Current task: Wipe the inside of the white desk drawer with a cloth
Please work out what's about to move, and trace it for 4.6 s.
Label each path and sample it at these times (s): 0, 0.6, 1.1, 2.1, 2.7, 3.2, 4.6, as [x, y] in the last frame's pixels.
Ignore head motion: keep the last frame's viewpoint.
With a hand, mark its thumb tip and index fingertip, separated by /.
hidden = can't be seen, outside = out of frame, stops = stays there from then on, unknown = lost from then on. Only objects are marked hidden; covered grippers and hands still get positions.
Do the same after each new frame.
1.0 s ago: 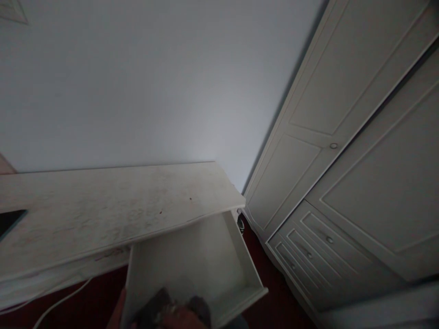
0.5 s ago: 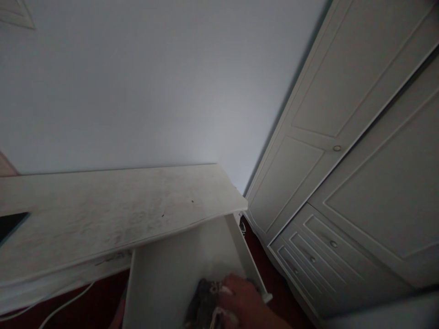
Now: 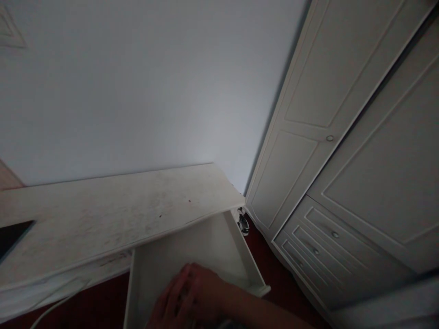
grey and beige cleaning cloth: [184, 298] [229, 268] [215, 240] [171, 294] [228, 252] [201, 245] [229, 252]
left hand: [195, 313]/[200, 283] [231, 295]/[248, 285] [218, 236]/[224, 218] [174, 310]/[186, 301] [240, 267]/[245, 252] [200, 236]/[211, 226] [241, 265]/[246, 254]
right hand: [178, 306]/[176, 295] [247, 262]/[239, 245] [243, 264]/[239, 245] [245, 261]/[244, 245] [244, 261]/[244, 243] [243, 261]/[242, 241] [240, 264]/[240, 241]

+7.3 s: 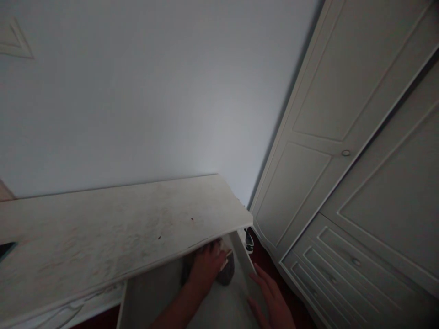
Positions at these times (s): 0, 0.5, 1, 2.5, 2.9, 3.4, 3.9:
grey and beige cleaning cloth: [211, 265] [227, 306] outside hidden [195, 268] [227, 301] [164, 312]
left hand: [219, 260]/[224, 252] [253, 326]/[260, 312] outside/[173, 315] unknown

